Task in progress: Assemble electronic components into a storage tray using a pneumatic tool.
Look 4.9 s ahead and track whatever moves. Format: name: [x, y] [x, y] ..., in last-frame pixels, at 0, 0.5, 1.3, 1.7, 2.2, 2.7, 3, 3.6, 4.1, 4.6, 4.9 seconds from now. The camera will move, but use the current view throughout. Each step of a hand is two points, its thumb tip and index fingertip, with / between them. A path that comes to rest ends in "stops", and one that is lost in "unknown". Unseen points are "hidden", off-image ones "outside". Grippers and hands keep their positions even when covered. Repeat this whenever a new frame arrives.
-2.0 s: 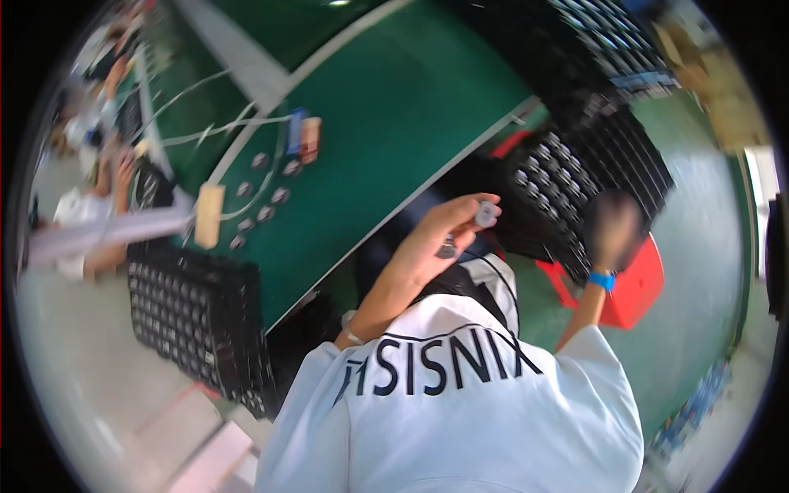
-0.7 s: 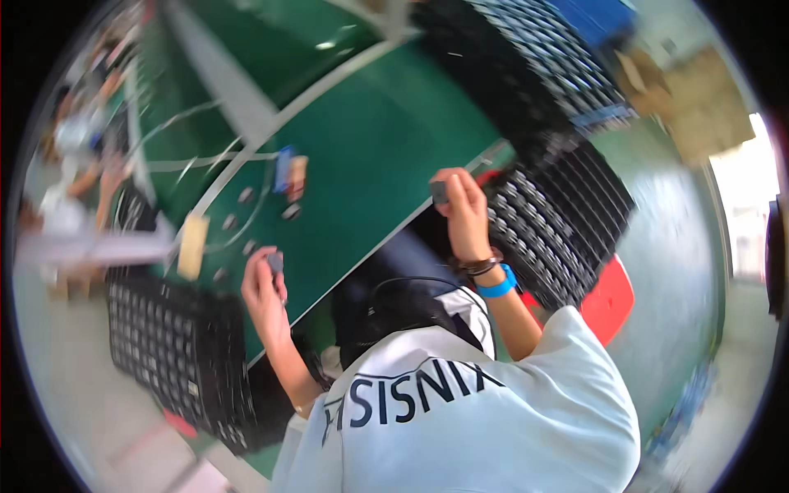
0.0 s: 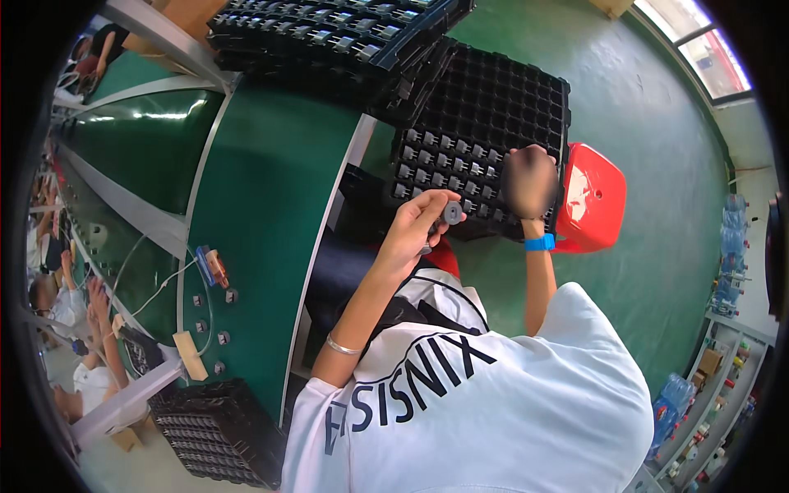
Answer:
gray two-pin plug: [454, 213] [489, 187] [516, 180] [525, 165] [523, 165] [523, 165] [523, 165] [523, 165] [523, 165] hidden hidden
gray two-pin plug: hidden hidden hidden [482, 190] [500, 184] [506, 190] [541, 167] [535, 171] [535, 171] hidden hidden
gray two-pin plug: hidden hidden hidden [475, 206] [468, 218] [471, 212] [473, 209] [490, 206] [552, 173] hidden hidden
left hand: [442, 193]/[459, 200] [498, 177]/[495, 183] [498, 187]/[500, 184] [482, 175]/[502, 169] [486, 171]/[499, 174] [499, 178]/[501, 194] [478, 178]/[488, 178] [493, 175]/[503, 190] [474, 188]/[484, 196] [271, 321]/[275, 303] [231, 345]/[207, 349]
right hand: [520, 152]/[531, 153] [495, 199]/[495, 185] [525, 175]/[524, 177] [530, 162]/[535, 160] [501, 200]/[503, 177] [513, 200]/[517, 195] [546, 169]/[546, 168] [502, 193]/[493, 188] [555, 177]/[552, 179] [561, 162]/[575, 159] [338, 231]/[334, 226]

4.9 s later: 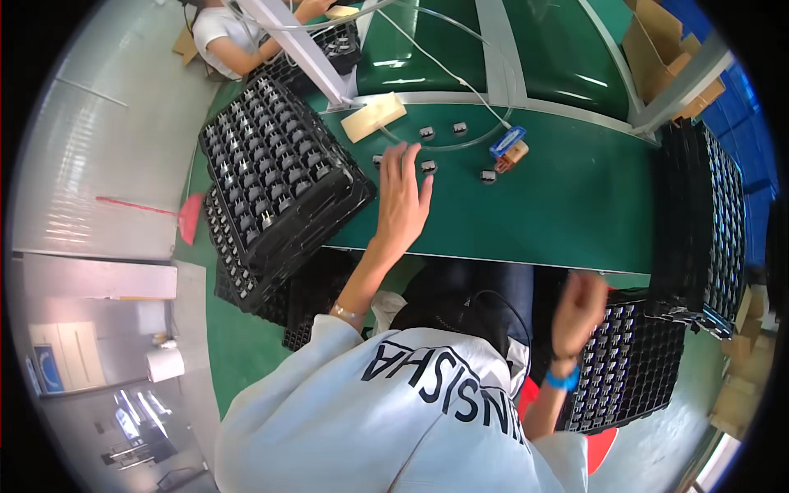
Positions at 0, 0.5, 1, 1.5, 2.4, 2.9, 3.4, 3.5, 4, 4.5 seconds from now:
gray two-pin plug: [488, 176] [579, 259] [635, 329] [641, 314] [647, 329] [647, 329] [647, 329] [647, 329] hidden hidden
gray two-pin plug: [429, 166] [437, 170] [557, 266] [619, 329] [633, 325] hidden hidden hidden hidden hidden
gray two-pin plug: [377, 160] [460, 213] [544, 276] [605, 330] [611, 330] [619, 333] [614, 340] [619, 352] [635, 337] hidden
left hand: [428, 178]/[421, 149] [442, 180]/[440, 159] [553, 272]/[564, 257] [619, 331]/[626, 326] [607, 335]/[624, 319] [608, 342]/[622, 328] [600, 343]/[621, 333] [604, 350]/[622, 342] [624, 326]/[640, 320] [536, 200]/[540, 188]
right hand: [577, 282]/[581, 279] [496, 193]/[498, 186] [630, 330]/[630, 332] [644, 310]/[645, 312] [637, 324]/[635, 329] [613, 340]/[622, 333] [613, 352]/[620, 347] [617, 359]/[621, 356] [634, 337]/[634, 339] [623, 319]/[624, 319]

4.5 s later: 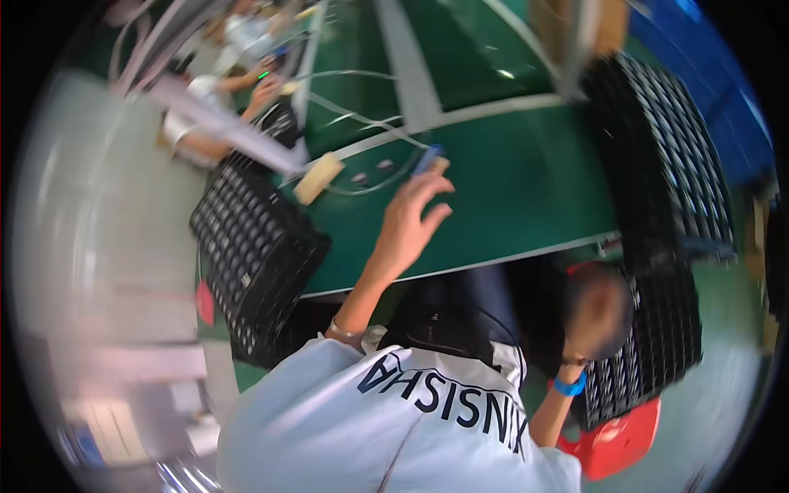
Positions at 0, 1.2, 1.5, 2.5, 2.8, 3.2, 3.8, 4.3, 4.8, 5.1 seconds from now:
gray two-pin plug: [385, 164] [636, 312] [633, 306] [634, 305] hidden hidden hidden hidden hidden hidden
gray two-pin plug: [359, 177] [556, 279] [605, 328] [639, 322] hidden hidden hidden hidden hidden hidden
left hand: [446, 206]/[446, 193] [549, 262]/[561, 271] [603, 325]/[610, 321] [603, 324]/[615, 280] [581, 338]/[591, 321] [343, 256]/[385, 193] [340, 256]/[315, 208] [130, 327]/[103, 331] [126, 387]/[111, 388] [152, 407]/[135, 414]
right hand: [596, 283]/[598, 283] [633, 311]/[631, 312] [639, 308]/[639, 311] [639, 325]/[641, 324] [652, 310]/[659, 316] [485, 345]/[529, 264] [255, 264]/[239, 176] [167, 294]/[100, 282] [163, 344]/[79, 359] [224, 276]/[218, 213]

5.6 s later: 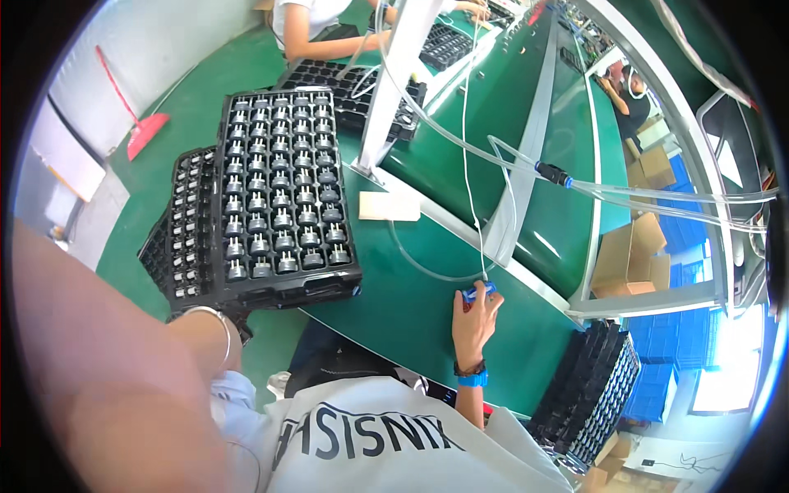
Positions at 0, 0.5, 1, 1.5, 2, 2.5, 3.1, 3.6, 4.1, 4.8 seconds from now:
blue and orange pneumatic tool: [477, 293] [440, 289] [424, 263] [388, 313] [328, 293] [398, 287] [451, 212] [453, 222] [427, 242] [429, 261]
gray two-pin plug: [313, 260] [313, 260] [313, 260] [313, 260] [313, 260] [313, 260] [313, 260] [314, 260] [365, 282] [403, 294]
left hand: [113, 328]/[62, 265] [434, 309]/[433, 272] [397, 291]/[397, 245] [367, 298]/[373, 271] [357, 302]/[310, 244] [417, 309]/[383, 216] [316, 260]/[317, 244] [308, 263]/[310, 250] [366, 291]/[359, 259] [397, 300]/[401, 280]
right hand: [462, 297]/[479, 287] [413, 318]/[440, 286] [430, 261]/[405, 254] [372, 311]/[385, 283] [451, 274]/[455, 267] [399, 268]/[375, 235] [453, 202]/[444, 182] [468, 202]/[445, 188] [427, 228]/[414, 212] [440, 232]/[408, 238]

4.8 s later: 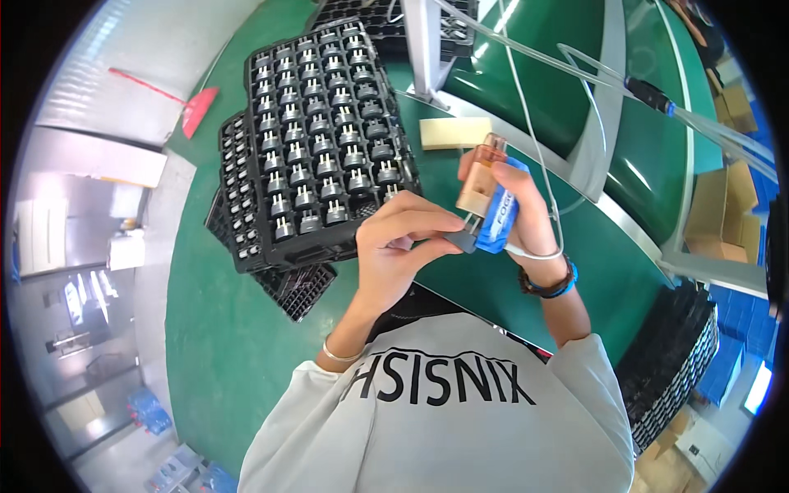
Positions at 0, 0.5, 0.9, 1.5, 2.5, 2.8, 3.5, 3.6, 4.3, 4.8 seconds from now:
blue and orange pneumatic tool: [491, 197] [490, 193] [497, 123] [464, 119] [463, 121] [465, 118] [549, 72] [535, 90] [481, 179] [469, 124]
gray two-pin plug: [462, 238] [456, 227] [475, 132] hidden hidden hidden hidden hidden hidden hidden
gray two-pin plug: [392, 197] [392, 197] [392, 197] [391, 196] [395, 242] [430, 271] [449, 217] [449, 206] [447, 213] hidden
left hand: [455, 246]/[457, 221] [466, 248]/[454, 211] [362, 211]/[347, 190] [385, 204]/[393, 189] [388, 240]/[395, 226] [422, 274]/[434, 256] [439, 228]/[439, 199] [441, 220]/[440, 194] [437, 226]/[426, 196] [333, 222]/[334, 209]
right hand: [503, 158]/[466, 167] [498, 162]/[464, 162] [481, 124]/[485, 103] [445, 136]/[466, 103] [452, 126]/[463, 114] [454, 124]/[465, 112] [534, 68]/[547, 62] [520, 80]/[523, 77] [480, 167]/[455, 155] [456, 132]/[465, 107]

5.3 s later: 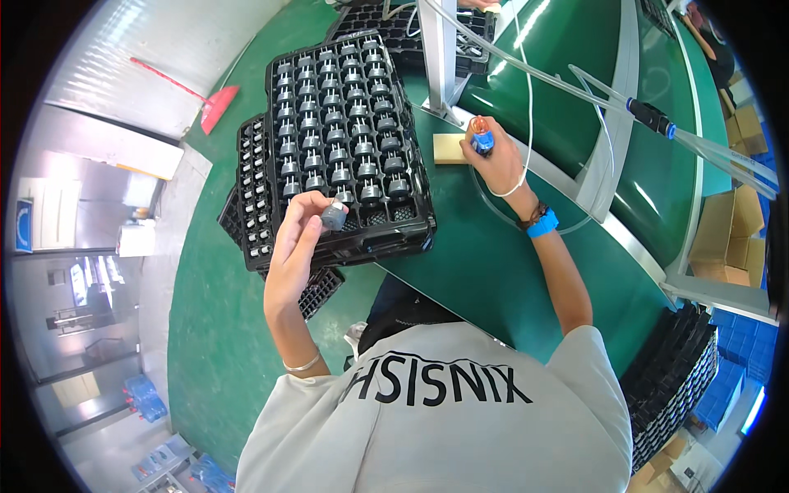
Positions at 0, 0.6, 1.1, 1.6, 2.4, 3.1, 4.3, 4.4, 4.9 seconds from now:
blue and orange pneumatic tool: [481, 137] [476, 139] [474, 138] [480, 133] [496, 180] [504, 137] [546, 96] [552, 93] [482, 183]
gray two-pin plug: [334, 217] [358, 243] [396, 265] [424, 281] [451, 233] [482, 148] hidden hidden [540, 93]
gray two-pin plug: [320, 227] [320, 227] [320, 227] [320, 227] [320, 227] hidden [307, 216] [309, 221] [440, 230]
left hand: [321, 218]/[330, 204] [352, 246]/[359, 225] [393, 277]/[398, 255] [419, 293]/[427, 270] [451, 248]/[446, 219] [336, 231]/[331, 214] [296, 222]/[296, 218] [293, 220]/[295, 217] [440, 244]/[433, 201]
right hand: [464, 144]/[478, 125] [463, 144]/[474, 131] [458, 147]/[475, 131] [469, 135]/[482, 122] [507, 153]/[479, 143] [493, 142]/[494, 125] [531, 94]/[540, 90] [542, 91]/[552, 83] [488, 161]/[455, 157]

